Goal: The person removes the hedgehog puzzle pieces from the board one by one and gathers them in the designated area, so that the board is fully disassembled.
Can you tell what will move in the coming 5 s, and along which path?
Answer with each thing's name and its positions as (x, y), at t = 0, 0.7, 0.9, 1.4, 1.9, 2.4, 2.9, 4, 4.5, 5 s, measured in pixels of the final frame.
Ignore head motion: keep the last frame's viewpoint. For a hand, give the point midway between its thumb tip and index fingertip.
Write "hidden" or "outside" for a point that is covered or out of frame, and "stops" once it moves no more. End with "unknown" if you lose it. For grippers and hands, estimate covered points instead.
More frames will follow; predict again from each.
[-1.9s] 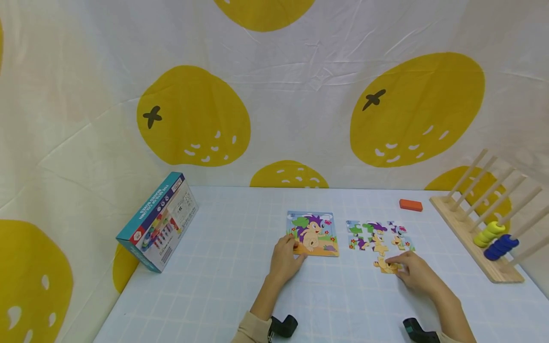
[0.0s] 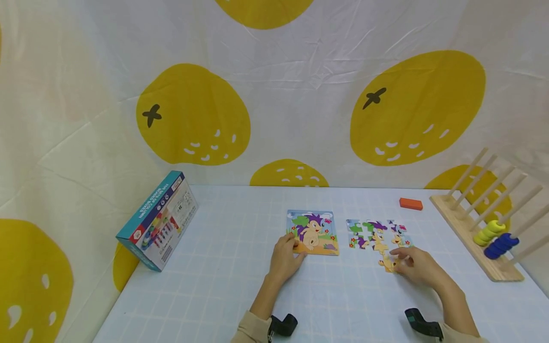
orange corner puzzle piece with red spot: (296, 245) (296, 245) (296, 245) (294, 244) (294, 243) (294, 243) (293, 242) (372, 261) (366, 263) (365, 262)
right hand: (394, 263) (322, 233) (307, 236) (299, 242) (299, 245) (298, 245) (298, 244) (375, 263) (368, 266) (364, 265)

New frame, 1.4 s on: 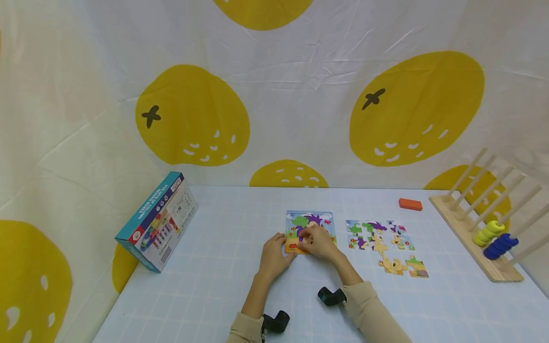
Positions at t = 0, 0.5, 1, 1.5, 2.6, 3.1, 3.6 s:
orange corner puzzle piece with red spot: (293, 245) (293, 244) (293, 244) (293, 243) (371, 262) (366, 263) (365, 262)
right hand: (299, 243) (299, 246) (297, 245) (298, 245) (375, 264) (368, 266) (363, 266)

